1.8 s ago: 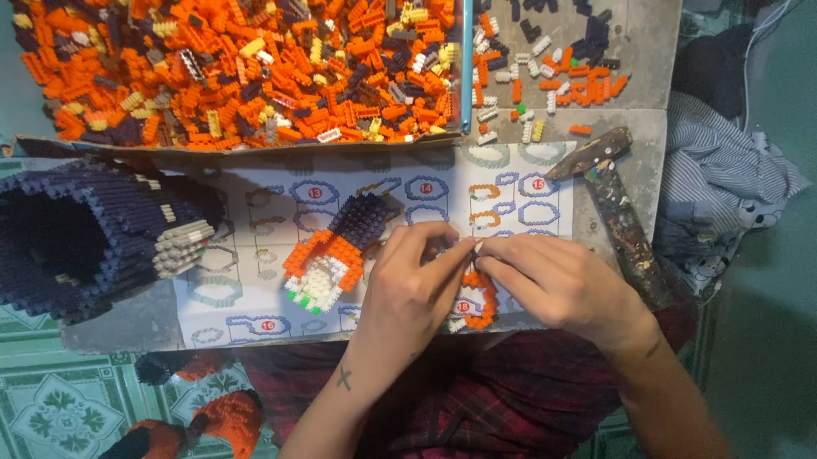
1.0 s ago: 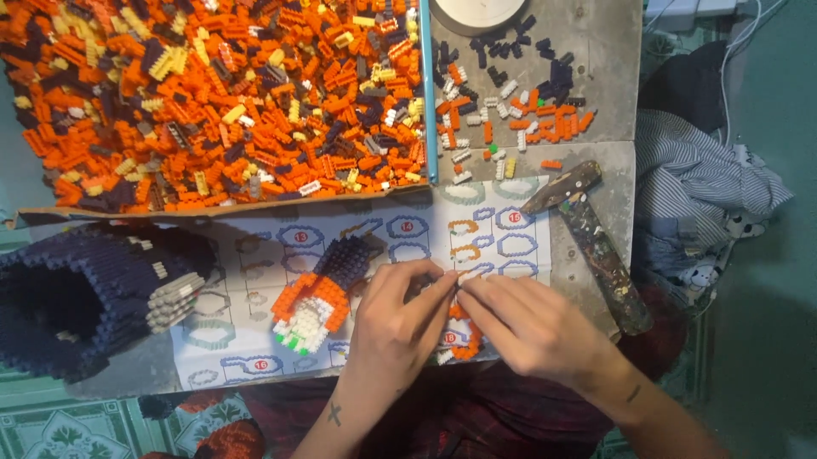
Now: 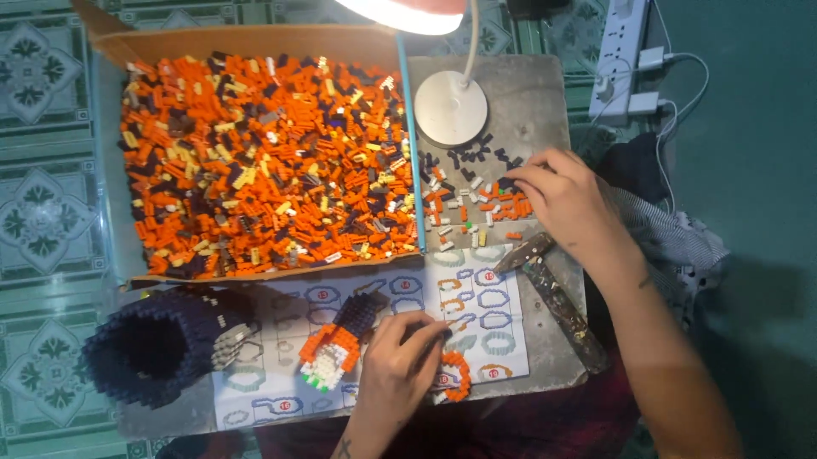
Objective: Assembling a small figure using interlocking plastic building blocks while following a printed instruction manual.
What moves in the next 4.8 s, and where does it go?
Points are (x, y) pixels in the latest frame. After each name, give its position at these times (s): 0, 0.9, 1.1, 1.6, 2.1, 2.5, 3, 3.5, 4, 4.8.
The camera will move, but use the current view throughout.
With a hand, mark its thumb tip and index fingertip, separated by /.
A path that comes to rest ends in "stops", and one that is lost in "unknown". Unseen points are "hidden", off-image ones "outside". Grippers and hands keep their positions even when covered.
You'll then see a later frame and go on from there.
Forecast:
small navy brick: hidden (502, 173) (499, 173) (482, 250) (463, 335) (454, 336) (453, 338) hidden hidden hidden
right hand: (522, 186)/(510, 175) (512, 181)/(505, 164) (508, 181)/(501, 167) (500, 334)/(482, 313) (478, 338)/(469, 335) (464, 344)/(458, 339) (463, 349)/(457, 341) (461, 341)/(456, 335) (472, 348)/(464, 339) (463, 201)/(463, 199)

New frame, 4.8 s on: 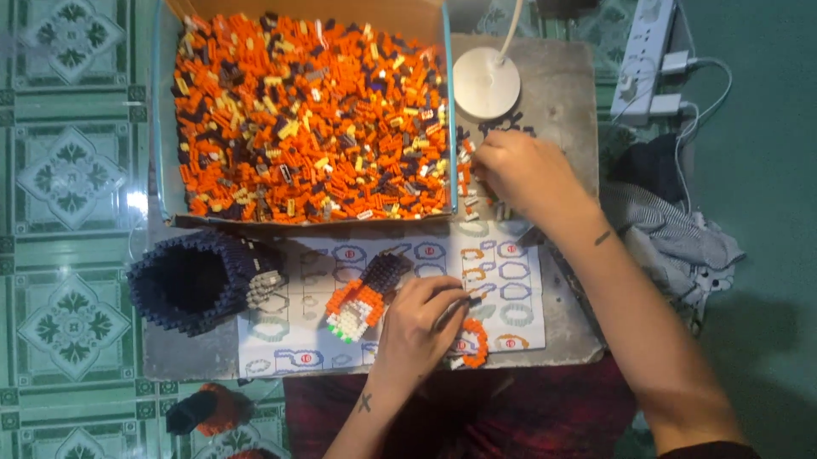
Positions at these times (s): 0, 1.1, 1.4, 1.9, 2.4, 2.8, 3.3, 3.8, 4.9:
small navy brick: hidden (491, 296) (481, 296) (476, 294) (475, 293) hidden hidden hidden hidden
right hand: (489, 170)/(489, 168) (496, 301)/(494, 297) (489, 307)/(485, 301) (485, 301)/(483, 296) (482, 298)/(481, 295) (481, 293)/(474, 285) (481, 293)/(478, 290) (482, 292)/(474, 286) (484, 311)/(476, 293)

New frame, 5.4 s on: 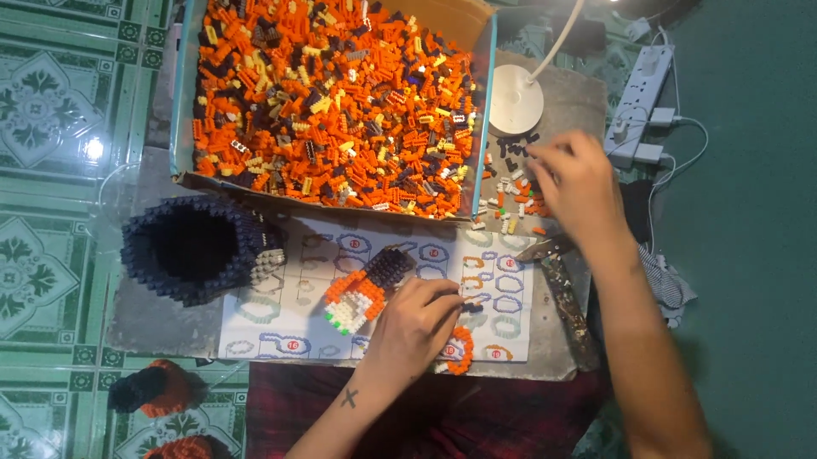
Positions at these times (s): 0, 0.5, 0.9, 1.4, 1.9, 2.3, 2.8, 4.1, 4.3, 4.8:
small navy brick: hidden hidden (500, 312) (480, 307) (478, 307) hidden hidden hidden hidden hidden
left hand: (454, 312)/(459, 299) (455, 313)/(464, 297) (461, 317)/(469, 307) (467, 318)/(474, 312) (466, 316)/(472, 312) (469, 324)/(476, 303) (463, 332)/(470, 311) (468, 325)/(475, 308) stops
right hand: (536, 168)/(532, 150) (537, 250)/(524, 222) (514, 321)/(504, 311) (491, 308)/(486, 308) (494, 307)/(485, 306) (494, 327)/(488, 310) (478, 327)/(485, 317) (479, 330)/(479, 309) (487, 331)/(480, 306) (477, 144)/(486, 142)

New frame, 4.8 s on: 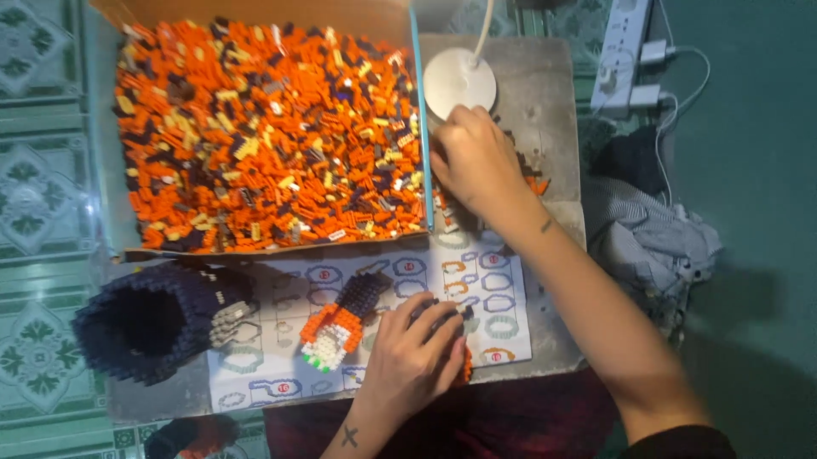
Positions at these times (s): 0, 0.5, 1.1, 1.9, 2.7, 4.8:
small navy brick: hidden (497, 252) (488, 310) (471, 303) (467, 304) hidden
right hand: (434, 151)/(443, 147) (509, 261)/(509, 254) (508, 336)/(489, 314) (482, 322)/(480, 307) (478, 321)/(476, 309) (475, 311)/(468, 312)

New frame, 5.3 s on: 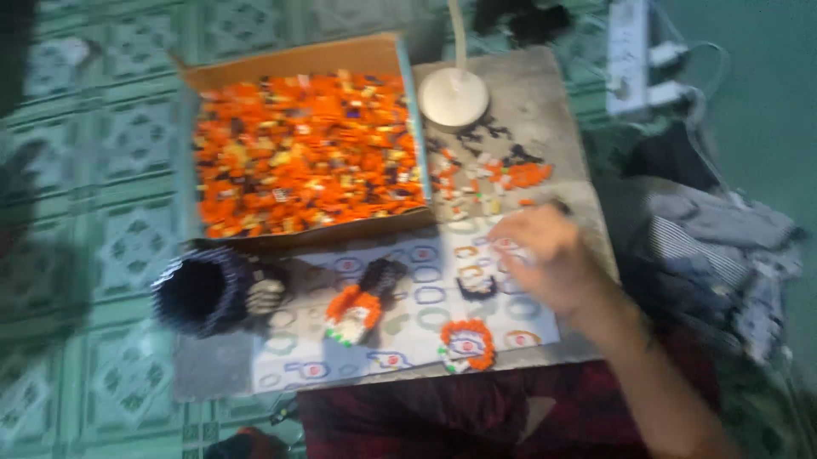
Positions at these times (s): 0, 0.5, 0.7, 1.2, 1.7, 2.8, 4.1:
small navy brick: hidden (482, 139) (486, 139) (486, 154) (512, 271) (473, 285) hidden
right hand: (500, 248)/(495, 240) (491, 143)/(490, 138) (493, 142)/(492, 141) (494, 157)/(487, 148) (525, 289)/(517, 272) (488, 303)/(479, 287) (481, 322)/(470, 296)

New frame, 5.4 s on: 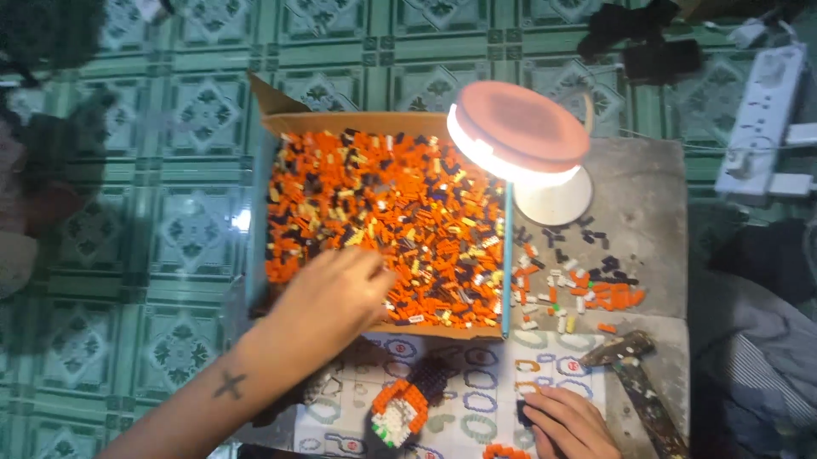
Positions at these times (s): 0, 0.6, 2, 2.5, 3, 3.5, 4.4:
small curved navy brick assembly: (525, 413) (522, 413) (531, 420) (529, 416) (534, 423) (544, 443) (554, 437)
left hand: (377, 304)/(380, 279) (364, 271)/(359, 262) (407, 257)/(409, 251) (408, 257)/(406, 248) (394, 274)/(379, 261) (461, 418)/(471, 424) (539, 442)/(530, 404)
right hand: (533, 429)/(525, 412) (534, 433)/(525, 419) (543, 438)/(533, 418) (540, 431)/(530, 412) (545, 425)/(535, 416) (566, 429)/(556, 419) outside

